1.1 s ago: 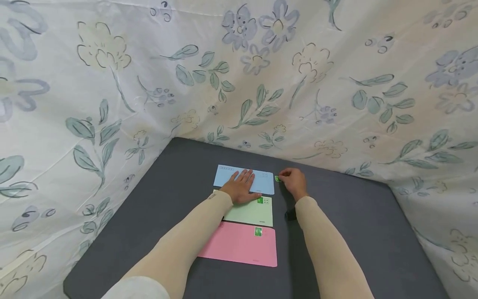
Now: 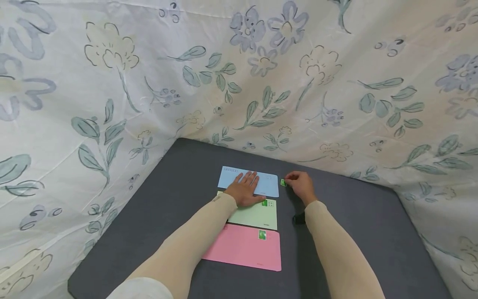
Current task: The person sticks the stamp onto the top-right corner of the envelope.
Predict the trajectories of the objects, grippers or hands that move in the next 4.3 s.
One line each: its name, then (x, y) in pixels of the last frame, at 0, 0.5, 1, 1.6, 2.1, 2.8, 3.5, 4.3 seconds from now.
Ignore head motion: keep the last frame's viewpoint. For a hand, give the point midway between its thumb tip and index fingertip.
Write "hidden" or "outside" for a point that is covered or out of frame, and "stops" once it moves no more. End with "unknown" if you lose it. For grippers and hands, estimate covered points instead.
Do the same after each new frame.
small green postage stamp: (283, 183) (284, 182) (283, 181) (281, 182) (278, 182) (276, 183) (273, 182) (270, 182)
right hand: (289, 180) (289, 179) (289, 178) (286, 179) (284, 179) (282, 179) (279, 179) (275, 179)

